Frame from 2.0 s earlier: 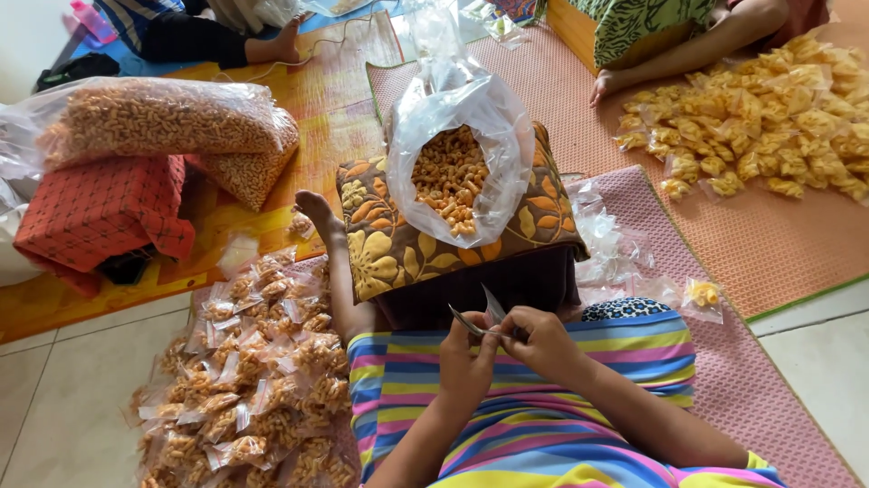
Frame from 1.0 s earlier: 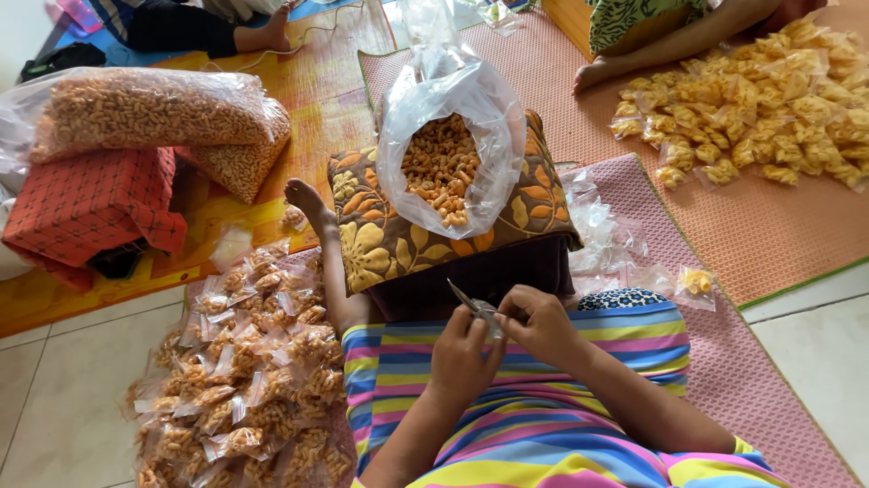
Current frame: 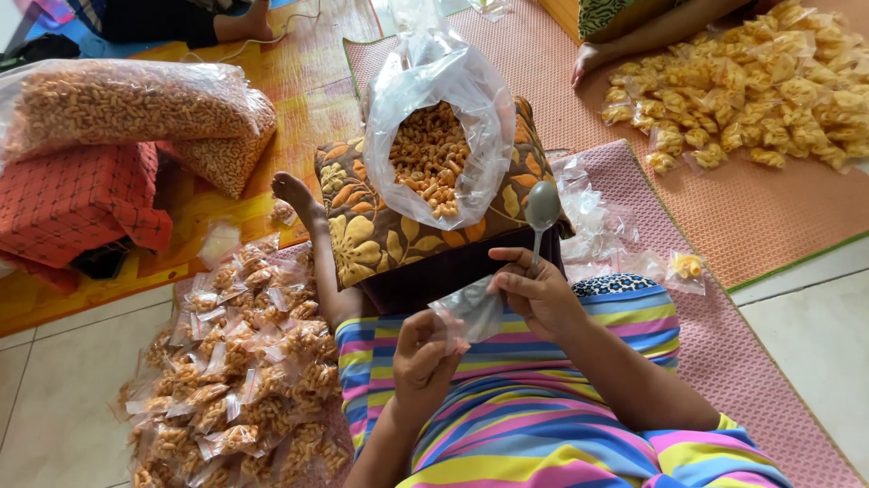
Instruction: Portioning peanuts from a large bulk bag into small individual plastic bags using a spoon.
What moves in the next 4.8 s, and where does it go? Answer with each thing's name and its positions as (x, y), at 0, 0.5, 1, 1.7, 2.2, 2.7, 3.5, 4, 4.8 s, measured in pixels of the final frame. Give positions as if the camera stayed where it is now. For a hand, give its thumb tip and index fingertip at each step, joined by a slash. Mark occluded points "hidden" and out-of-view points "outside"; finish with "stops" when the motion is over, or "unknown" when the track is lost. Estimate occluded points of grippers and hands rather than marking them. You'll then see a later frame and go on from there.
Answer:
metal spoon: (539, 228) (482, 195) (456, 161) (443, 167) (445, 187) (468, 201) (451, 157) (450, 173) (465, 216)
small clear plastic bag: (468, 312) (439, 317) (424, 317) (414, 260) (413, 257) (415, 261) (419, 262) (420, 259) (433, 260)
left hand: (469, 347)/(460, 347) (446, 336)/(430, 342) (440, 328)/(414, 296) (443, 271)/(395, 225) (445, 265)/(394, 220) (445, 269)/(395, 218) (445, 268)/(396, 225) (445, 265)/(389, 223) (457, 268)/(404, 215)
right hand: (504, 282)/(492, 255) (523, 212)/(512, 198) (465, 183)/(470, 183) (482, 168)/(477, 169) (476, 186)/(470, 191) (495, 188)/(490, 192) (471, 152)/(477, 155) (468, 175)/(474, 173) (494, 197)/(498, 201)

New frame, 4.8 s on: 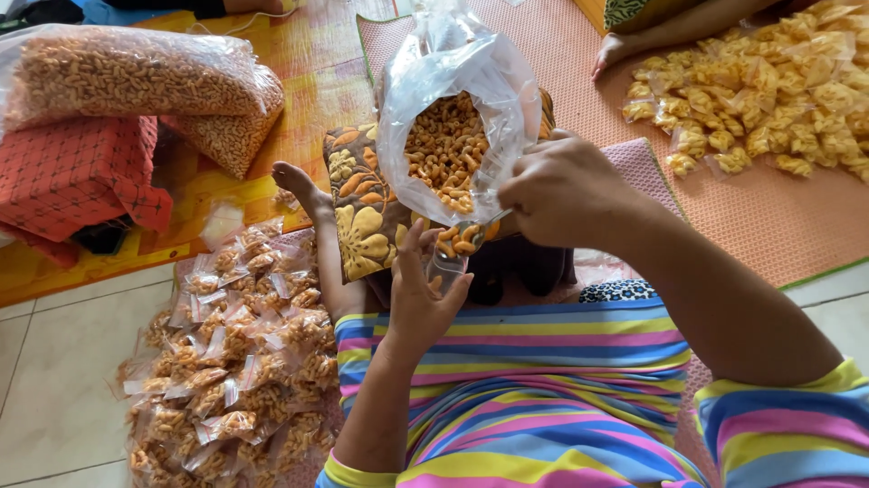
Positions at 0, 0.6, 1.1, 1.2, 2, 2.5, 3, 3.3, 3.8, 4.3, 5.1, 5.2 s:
metal spoon: (482, 225) (465, 161) (466, 181) (467, 181) (487, 223) (457, 245) (454, 261) (461, 259) (475, 168) (458, 173) (480, 204) (468, 220)
small clear plastic bag: (445, 268) (433, 269) (433, 266) (434, 266) (442, 263) (453, 267) (455, 281) (454, 276) (443, 285) (444, 280) (425, 258) (429, 258)
left hand: (470, 278)/(418, 221) (462, 277)/(408, 227) (461, 274)/(408, 224) (462, 273)/(408, 224) (465, 270)/(416, 220) (456, 281)/(423, 234) (478, 314)/(471, 270) (476, 299)/(467, 268) (471, 304)/(457, 272) (456, 308)/(451, 249) (458, 263)/(416, 226) (463, 265)/(422, 227)
right hand: (513, 207)/(517, 211) (494, 156)/(496, 161) (485, 178)/(488, 177) (485, 180)/(488, 182) (511, 208)/(512, 209) (478, 224)/(484, 235) (458, 232)/(499, 246) (463, 235)/(503, 250) (506, 150)/(505, 155) (486, 178)/(484, 175) (512, 194)/(515, 194) (502, 210)/(508, 209)

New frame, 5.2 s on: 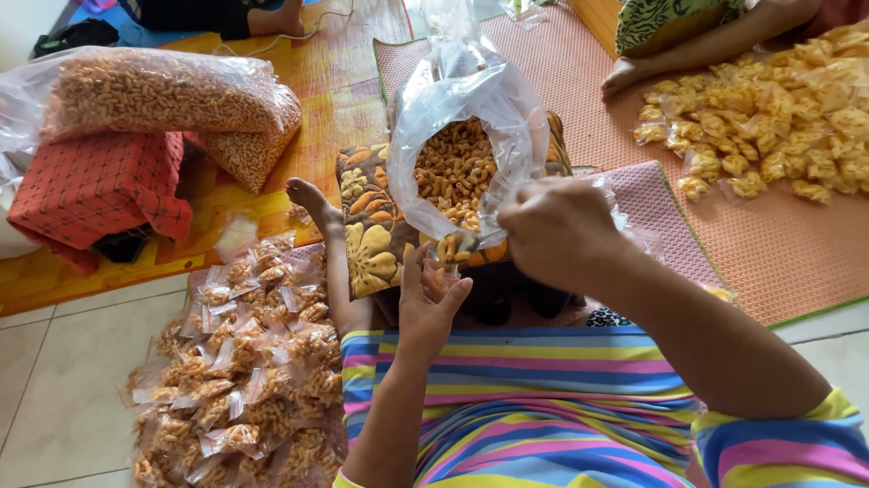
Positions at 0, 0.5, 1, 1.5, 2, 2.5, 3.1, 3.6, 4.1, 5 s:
metal spoon: (478, 239) (482, 191) (464, 205) (487, 195) (456, 261) (490, 203) (484, 227) (502, 250) (502, 285) (521, 315)
small clear plastic bag: (439, 275) (437, 281) (436, 278) (433, 269) (446, 278) (438, 289) (464, 279) (477, 290) (484, 321) (481, 336)
left hand: (472, 282)/(432, 244) (466, 288)/(431, 254) (467, 283)/(427, 250) (463, 273)/(421, 242) (477, 284)/(435, 249) (432, 288)/(441, 268) (483, 291)/(472, 261) (495, 306)/(494, 277) (506, 343)/(509, 326) (508, 361)/(507, 318)
right hand: (512, 229)/(518, 229) (509, 191)/(510, 197) (491, 204)/(489, 205) (518, 195)/(517, 197) (496, 256)/(500, 258) (522, 195)/(522, 198) (525, 237)/(523, 236) (547, 252)/(554, 255) (550, 282)/(552, 283) (580, 304)/(569, 313)

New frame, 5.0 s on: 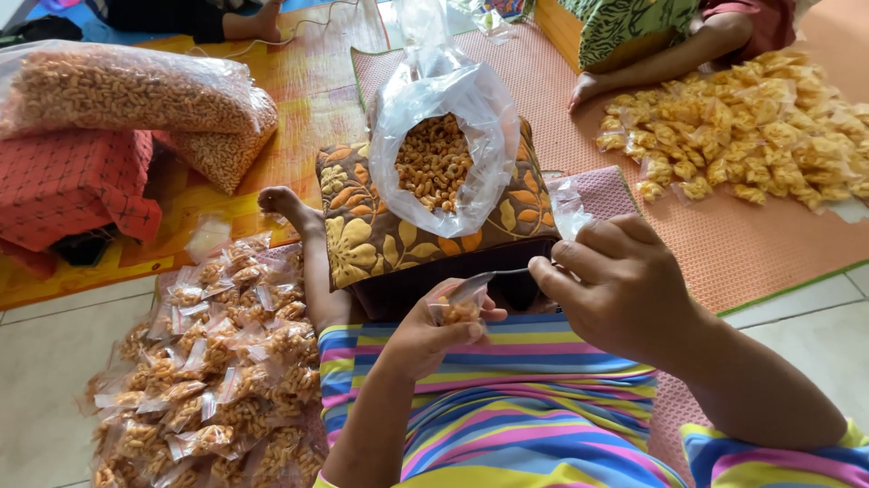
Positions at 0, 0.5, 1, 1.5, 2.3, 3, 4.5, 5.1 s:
metal spoon: (494, 275) (500, 287) (495, 290) (486, 295) (499, 298) (500, 313) (516, 341) (651, 160)
small clear plastic bag: (456, 309) (457, 321) (457, 312) (469, 317) (477, 330) (465, 331) (478, 346) (310, 308)
left hand: (482, 331)/(482, 292) (485, 349)/(473, 307) (481, 335)/(470, 293) (497, 342)/(484, 296) (484, 311)/(484, 306) (450, 324)/(448, 320) (471, 336)/(468, 333) (288, 319)/(283, 316)
right hand: (547, 262)/(538, 272) (544, 268)/(545, 284) (544, 269)/(542, 283) (490, 313)/(492, 312) (484, 312)/(495, 316) (499, 320)/(495, 312) (477, 339)/(483, 338) (606, 183)/(595, 177)

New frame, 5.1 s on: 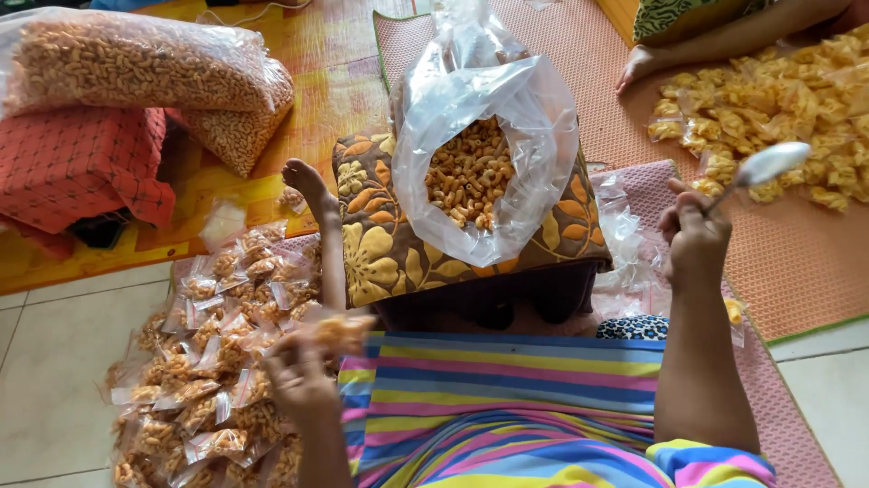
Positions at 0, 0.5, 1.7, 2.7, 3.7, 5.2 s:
metal spoon: (740, 180) hidden (665, 228) (561, 346) (532, 347) (472, 356)
small clear plastic bag: hidden hidden hidden (526, 381) (510, 397) (488, 365)
left hand: (309, 346)/(304, 342) (335, 357)/(314, 338) (408, 354)/(407, 338) (512, 382)/(509, 392) (491, 399)/(501, 383) (484, 375)/(486, 371)
right hand: (679, 202)/(664, 193) (590, 285)/(594, 273) (649, 258)/(646, 253) (546, 374)/(544, 367) (527, 390)/(519, 391) (493, 381)/(495, 388)

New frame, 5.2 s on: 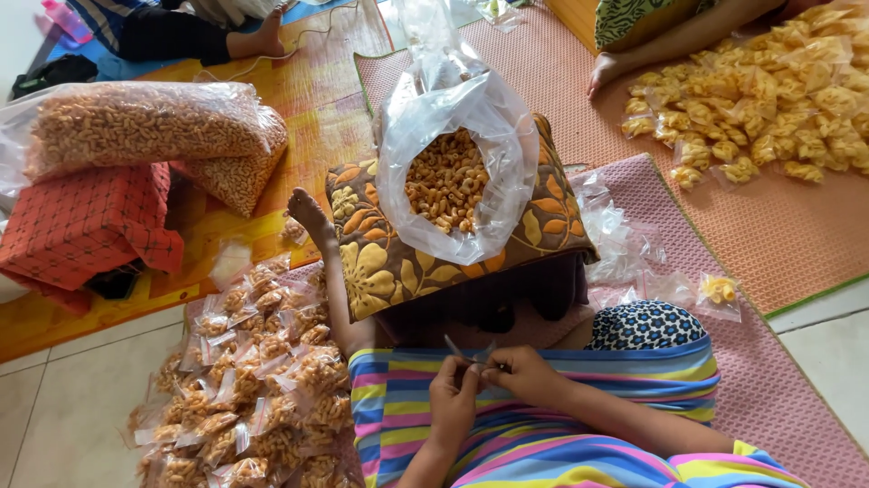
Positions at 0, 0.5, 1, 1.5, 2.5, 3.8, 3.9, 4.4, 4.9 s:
metal spoon: (464, 355) (462, 363) (503, 296) (514, 279) (461, 211) hidden hidden (451, 190) (448, 212)
small clear plastic bag: (481, 362) (484, 373) (457, 361) (455, 370) (421, 316) (442, 297) (431, 294) (418, 308) (426, 303)
left hand: (477, 371)/(479, 368) (495, 392)/(479, 374) (478, 392)/(474, 385) (457, 421)/(451, 414) (443, 322)/(403, 283) (483, 317)/(428, 271) (470, 304)/(414, 269) (452, 309)/(389, 276) (459, 305)/(396, 268)
right hand: (488, 377)/(490, 383) (493, 364)/(496, 357) (498, 341)/(479, 325) (482, 350)/(469, 318) (477, 216)/(474, 211) (470, 312)/(476, 305) (463, 304)/(469, 302) (476, 190)/(476, 190) (482, 218)/(481, 214)

